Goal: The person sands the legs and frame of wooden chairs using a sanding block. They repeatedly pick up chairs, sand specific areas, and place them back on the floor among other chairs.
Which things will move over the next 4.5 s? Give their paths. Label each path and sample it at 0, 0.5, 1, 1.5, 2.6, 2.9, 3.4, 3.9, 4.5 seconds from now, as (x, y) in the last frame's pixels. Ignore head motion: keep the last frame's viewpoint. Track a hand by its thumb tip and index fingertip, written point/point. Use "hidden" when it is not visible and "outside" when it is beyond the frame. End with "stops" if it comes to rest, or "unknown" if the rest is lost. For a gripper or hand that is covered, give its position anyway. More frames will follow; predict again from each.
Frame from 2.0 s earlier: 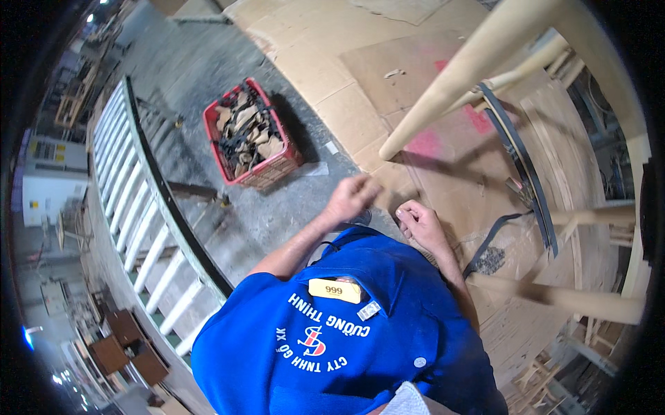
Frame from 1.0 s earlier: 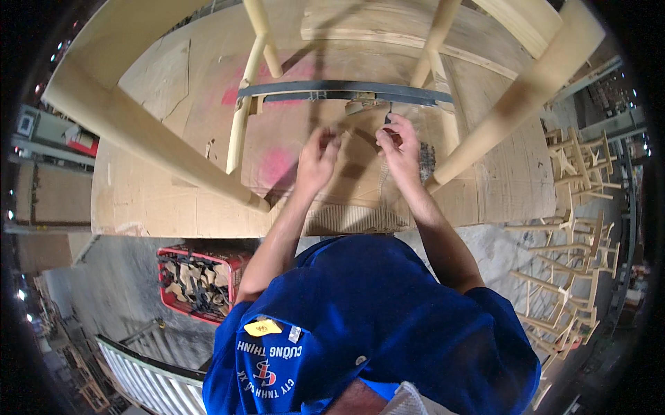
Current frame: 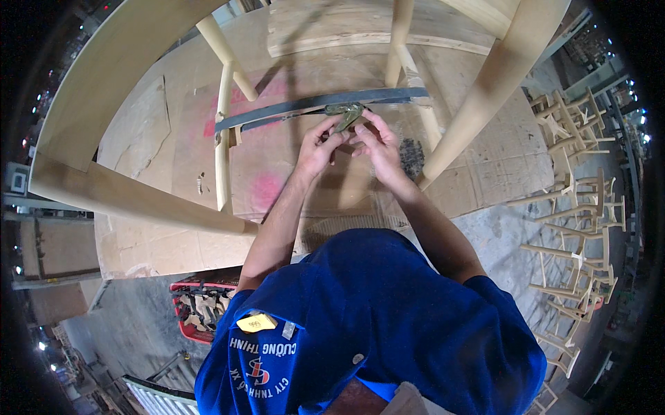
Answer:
left hand: (344, 135)/(345, 120) (350, 125)/(356, 127) (348, 157)/(345, 130) (338, 126)/(329, 106) (344, 125)/(332, 96) (343, 122)/(338, 101) (341, 130)/(327, 111) (340, 127)/(323, 105) (337, 120)/(326, 98)
right hand: (359, 128)/(361, 112) (367, 139)/(366, 131) (356, 125)/(359, 118) (359, 119)/(353, 124) (359, 127)/(349, 125) (361, 126)/(354, 129) (361, 124)/(352, 123) stops

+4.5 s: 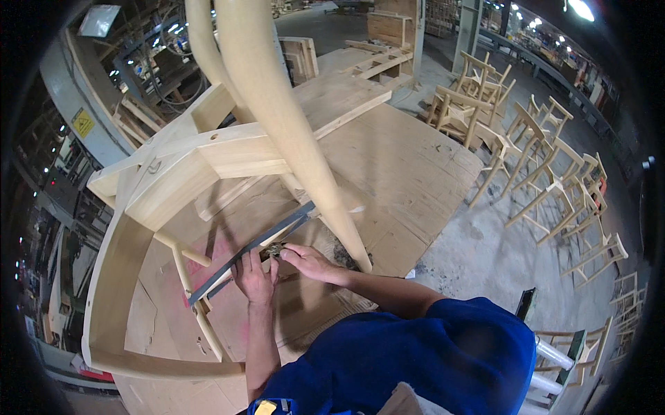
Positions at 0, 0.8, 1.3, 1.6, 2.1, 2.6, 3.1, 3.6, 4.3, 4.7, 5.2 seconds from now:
black ratchet strap: (270, 248) (270, 245) (275, 251) (274, 253) (276, 254) (280, 255) (285, 299) (290, 302) (290, 313) (300, 313) (300, 322)
left hand: (271, 258)/(254, 246) (274, 253)/(256, 248) (279, 261)/(261, 245) (281, 265)/(267, 252) (281, 265)/(268, 260) (285, 264)/(275, 263) (287, 317)/(278, 311) (288, 315)/(279, 310) (297, 330)/(288, 323) (306, 328)/(301, 315) (303, 332)/(296, 321)
right hand: (284, 253)/(279, 252) (284, 250)/(282, 255) (290, 251)/(290, 262) (289, 254)/(290, 264) (293, 254)/(291, 262) (295, 257)/(296, 266) (296, 302)/(301, 309) (284, 271)/(291, 279) (291, 208)/(295, 225) (272, 277)/(264, 255) (302, 237)/(303, 258)

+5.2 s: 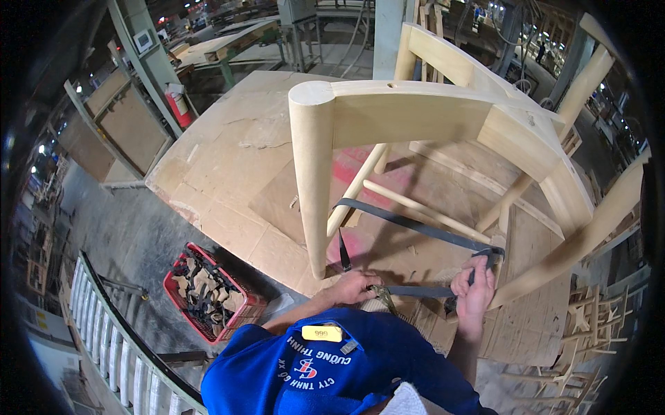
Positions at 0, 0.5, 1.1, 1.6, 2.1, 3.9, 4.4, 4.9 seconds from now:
black ratchet strap: (395, 290) (391, 274) (384, 263) (403, 277) (403, 264) (468, 366) (465, 371) (420, 288)
left hand: (376, 294)/(382, 283) (368, 272)/(370, 260) (354, 272)/(361, 269) (392, 280)/(391, 277) (388, 267)/(388, 249) (355, 265)/(357, 256) (392, 258)/(397, 258) (425, 257)/(429, 256)
right hand: (484, 260)/(467, 270) (505, 251)/(494, 252) (423, 269)/(433, 275) (423, 255)/(409, 264) (401, 252)/(407, 254) unknown

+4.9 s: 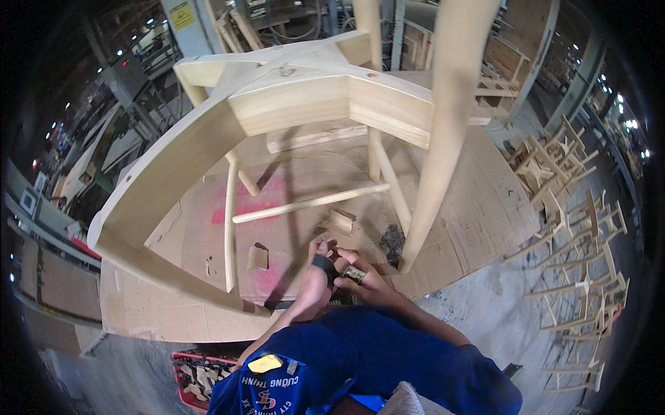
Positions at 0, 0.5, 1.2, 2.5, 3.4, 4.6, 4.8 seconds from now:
light wooden chair frame: (296, 124) (296, 124) (296, 124) (296, 124) (296, 124) (296, 124) (295, 156)
black ratchet strap: (341, 273) (325, 277) outside hidden hidden hidden hidden
small folded cardboard pad: (259, 257) (259, 257) (259, 257) (257, 254) (322, 272) hidden hidden
small folded cardboard pad: (342, 220) (342, 220) (342, 220) (342, 220) (335, 266) hidden hidden
left hand: (324, 245)/(331, 238) (308, 299)/(317, 275) outside (272, 254)/(252, 245) (331, 279)/(316, 264) (217, 321)/(200, 309) (225, 286)/(208, 267)
right hand: (340, 279)/(334, 258) (314, 273)/(316, 268) (309, 366)/(298, 360) (363, 311)/(361, 301) (381, 292)/(379, 284) (401, 247)/(404, 231) (424, 202)/(441, 183)

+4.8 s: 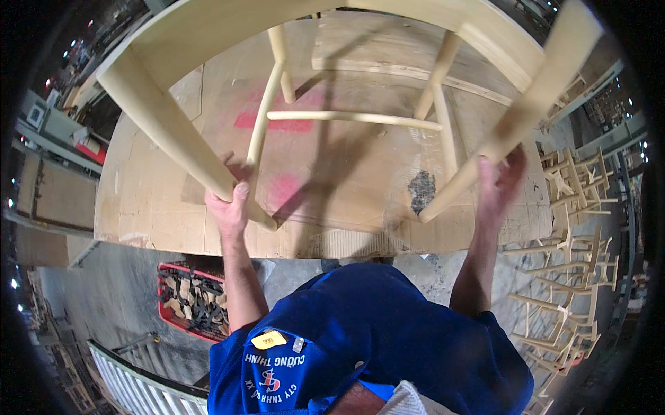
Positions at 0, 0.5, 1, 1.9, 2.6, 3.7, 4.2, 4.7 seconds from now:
light wooden chair frame: (359, 67) (370, 72) (361, 51) (369, 40) (455, 41) hidden (581, 389) (538, 414)
left hand: (247, 185)/(230, 163) (231, 86)/(216, 98) outside/(238, 0) (248, 16)/(232, 25) (153, 195)/(137, 154) unknown
right hand: (485, 154)/(504, 143) (483, 64)/(484, 70) outside/(463, 11) (465, 14)/(469, 24) (541, 191)/(557, 156) (569, 404)/(567, 409) (542, 404)/(540, 410) outside

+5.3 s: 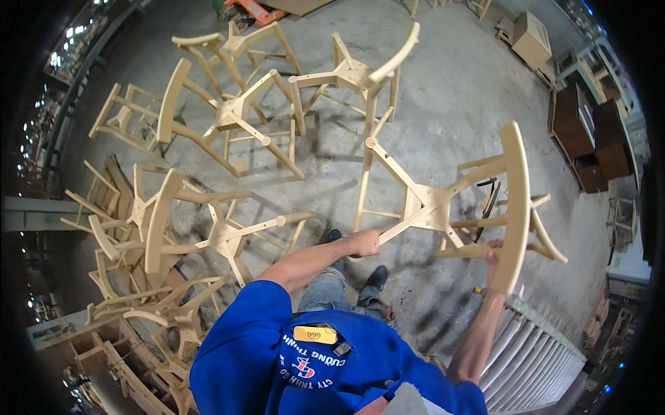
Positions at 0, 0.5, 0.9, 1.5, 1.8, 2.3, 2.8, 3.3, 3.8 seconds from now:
light wooden chair frame: (428, 207) (396, 212) (393, 215) (393, 220) (383, 219) (329, 235) (325, 231) (325, 231) hidden
left hand: (375, 249)/(380, 237) (358, 231)/(360, 221) (291, 275)/(286, 266) (297, 340)/(294, 337) (281, 325)/(277, 320) (296, 355)/(294, 354) (281, 326)/(280, 317) (428, 249)/(432, 241) (501, 180)/(506, 175)
right hand: (487, 253)/(499, 243) (458, 270)/(454, 260) (450, 248)/(451, 241) (448, 243)/(446, 233) (434, 245)/(432, 231) (369, 239)/(365, 225) (396, 212)/(411, 194) (545, 242)/(537, 241) (535, 233)/(528, 235)

